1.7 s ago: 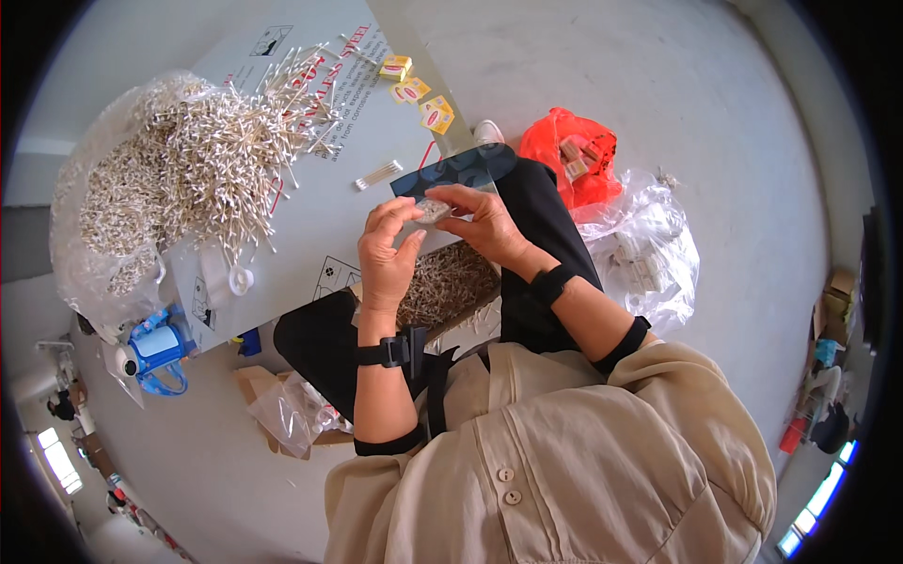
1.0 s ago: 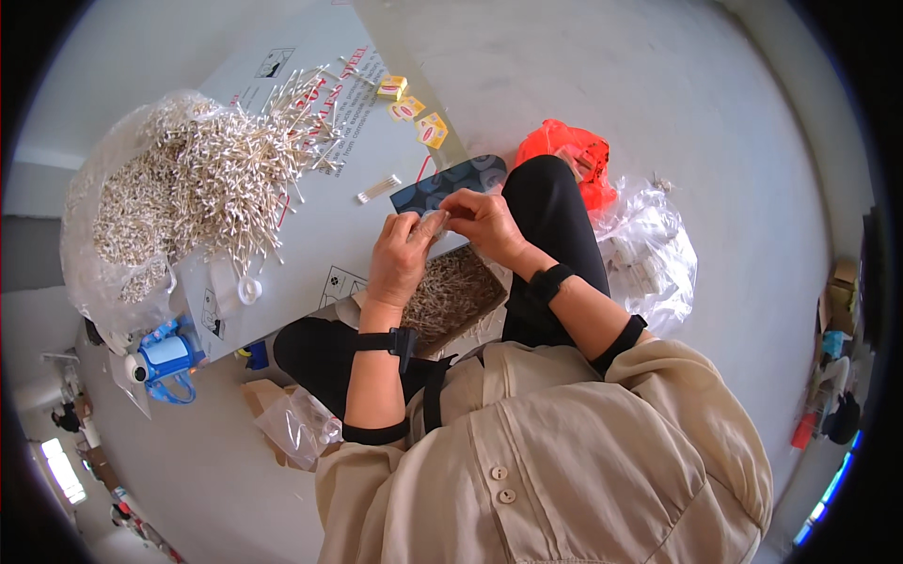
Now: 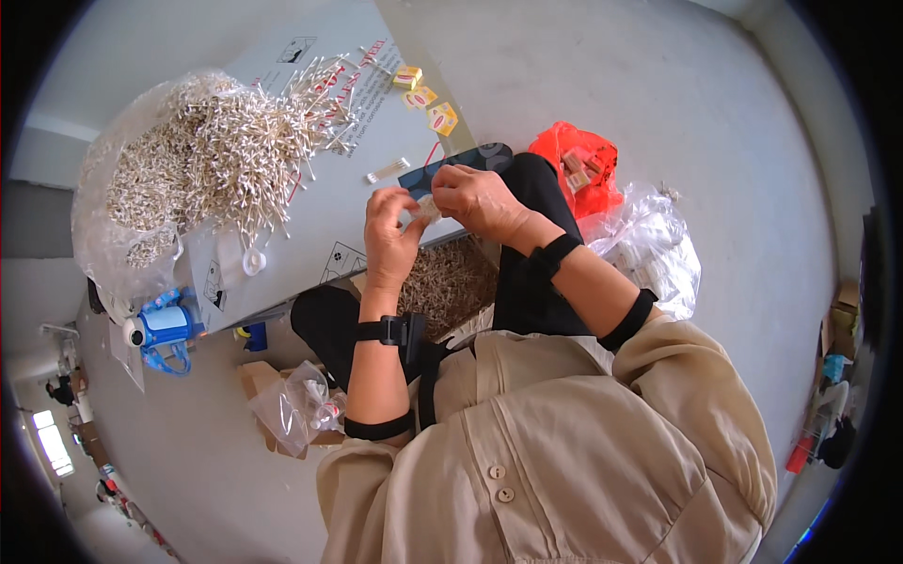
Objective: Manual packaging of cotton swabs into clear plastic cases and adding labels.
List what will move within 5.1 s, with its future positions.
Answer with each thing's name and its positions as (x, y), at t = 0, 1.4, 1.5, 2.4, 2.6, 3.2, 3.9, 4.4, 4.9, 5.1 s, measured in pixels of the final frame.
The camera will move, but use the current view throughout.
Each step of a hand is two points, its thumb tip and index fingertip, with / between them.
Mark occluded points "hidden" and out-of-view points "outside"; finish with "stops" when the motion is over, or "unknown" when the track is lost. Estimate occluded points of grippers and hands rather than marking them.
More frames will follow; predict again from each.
clear packet of cotton swabs with yellow label: (426, 209) (431, 221) (418, 223) (419, 225) (421, 225) (426, 227) (446, 240) (444, 237) (430, 214) (427, 214)
left hand: (421, 214)/(415, 206) (458, 250)/(439, 229) (448, 249)/(425, 228) (440, 239)/(413, 230) (440, 238)/(413, 227) (431, 236)/(428, 212) (429, 246)/(436, 218) (435, 244)/(439, 212) (417, 228)/(407, 202) (414, 230)/(410, 208)
right hand: (448, 211)/(449, 207) (462, 201)/(442, 238) (455, 229)/(448, 251) (458, 253)/(467, 259) (460, 251)/(466, 248) (453, 227)/(431, 209) (447, 239)/(428, 231) (441, 237)/(438, 233) (457, 220)/(459, 215) (450, 219)/(452, 214)

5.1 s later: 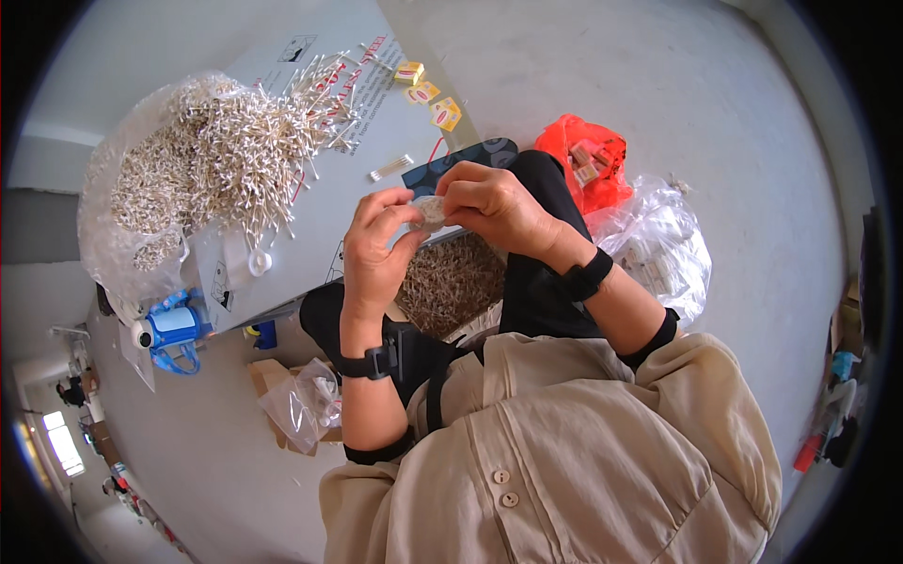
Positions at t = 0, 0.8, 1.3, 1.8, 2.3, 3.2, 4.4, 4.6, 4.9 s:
left hand: (416, 229)/(411, 208) (419, 220)/(414, 212) (418, 213)/(406, 202) (432, 213)/(418, 202) (425, 202)/(419, 201) (425, 210)/(424, 201) (425, 224)/(421, 214) stops
right hand: (452, 217)/(454, 213) (438, 209)/(442, 203) (436, 213)/(438, 209) (433, 217)/(438, 211) (434, 213)/(437, 210) (437, 211)/(441, 209) (433, 225)/(434, 214) (433, 223)/(437, 213) (436, 222)/(432, 208)

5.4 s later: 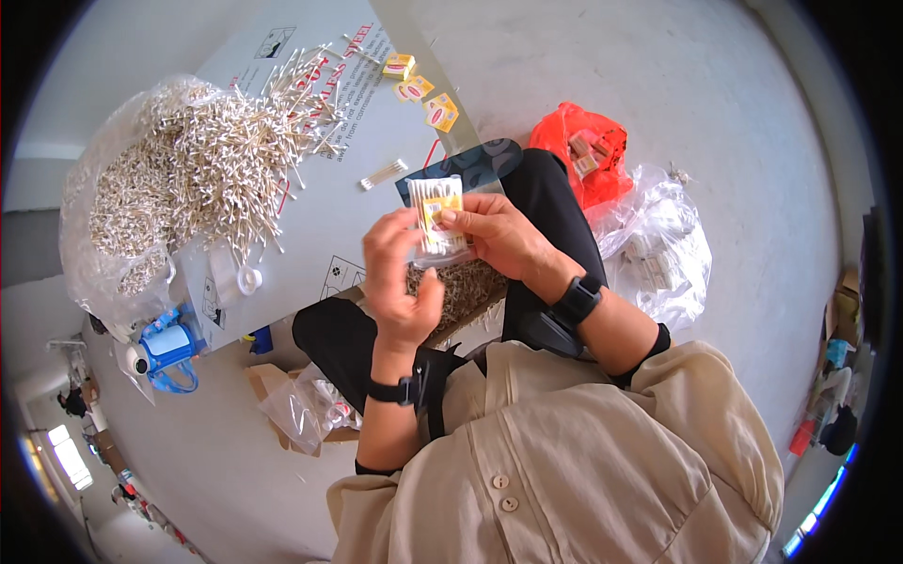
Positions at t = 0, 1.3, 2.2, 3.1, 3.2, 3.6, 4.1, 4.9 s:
clear packet of cotton swabs with yellow label: (439, 219) (421, 274) (428, 236) (437, 237) (439, 237) (438, 237) (436, 236) (437, 205)
left hand: (432, 259)/(425, 226) (470, 278)/(436, 246) (423, 243)/(416, 227) (437, 267)/(416, 207) (439, 268)/(418, 208) (448, 266)/(418, 204) (449, 267)/(414, 200) (421, 222)/(416, 218)
right hand: (446, 207)/(432, 213) (432, 280)/(422, 256) (445, 233)/(436, 251) (450, 232)/(439, 248) (453, 229)/(440, 247) (452, 230)/(441, 249) (453, 228)/(440, 246) (457, 195)/(448, 198)

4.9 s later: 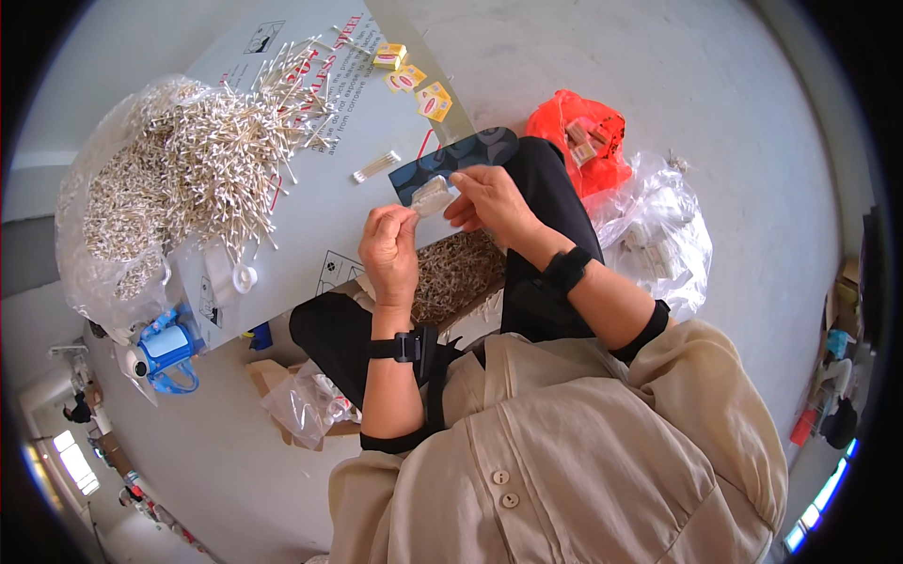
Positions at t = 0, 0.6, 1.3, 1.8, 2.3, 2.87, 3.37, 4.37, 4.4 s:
left hand: (416, 214)/(411, 211) (419, 196)/(410, 191) (422, 208)/(417, 200) (410, 204)/(408, 206) (414, 208)/(412, 208) (412, 201)/(412, 202) (410, 210)/(408, 204) stops
right hand: (452, 186)/(443, 189) (442, 196)/(440, 188) (443, 197)/(448, 192) (440, 199)/(449, 194) (437, 204)/(443, 196) (432, 197)/(438, 188) (442, 197)/(450, 191) (456, 190)/(455, 179) (458, 189)/(458, 179)

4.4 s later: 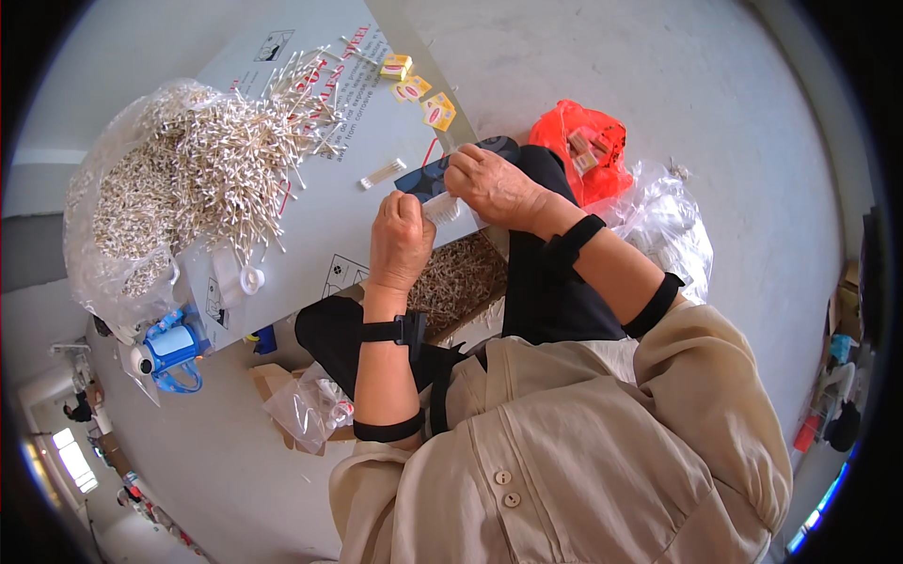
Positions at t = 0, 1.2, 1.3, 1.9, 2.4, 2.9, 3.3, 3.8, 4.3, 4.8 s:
clear packet of cotton swabs with yellow label: (440, 209) (439, 213) (436, 216) (413, 230) (447, 268) (450, 290) (457, 289) (450, 295) (453, 304) (467, 266)
left hand: (419, 216)/(415, 212) (421, 219)/(416, 219) (413, 224)/(409, 225) (405, 221)/(420, 218) (487, 292)/(453, 243) (506, 299)/(470, 265) (507, 309)/(472, 263) (501, 314)/(465, 268) (505, 315)/(479, 281) (450, 307)/(461, 261)
right hand: (461, 196)/(460, 186) (463, 203)/(459, 206) (463, 201)/(461, 207) (463, 259)/(459, 249) (456, 281)/(451, 257) (458, 290)/(448, 264) (461, 288)/(449, 264) (464, 287)/(448, 263) (460, 296)/(447, 268) (471, 251)/(456, 222)

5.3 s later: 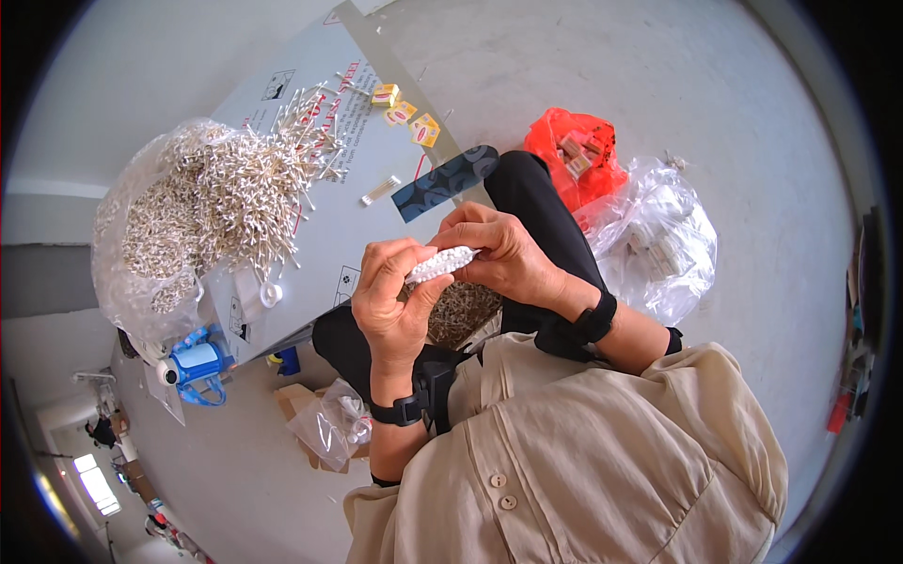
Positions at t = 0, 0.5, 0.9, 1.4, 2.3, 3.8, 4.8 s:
clear packet of cotton swabs with yellow label: (439, 264) (439, 272) (446, 278) (448, 283) (430, 264) (443, 250) (579, 136)
left hand: (458, 275)/(428, 250) (465, 276)/(438, 258) (479, 278)/(444, 258) (465, 290)/(437, 262) (437, 264)/(410, 227) (458, 252)/(439, 232) (457, 233)/(447, 237)
right hand: (447, 278)/(432, 248) (446, 279)/(432, 255) (444, 285)/(435, 255) (454, 286)/(441, 257) (443, 283)/(444, 277) (465, 259)/(458, 242) (591, 139)/(597, 135)

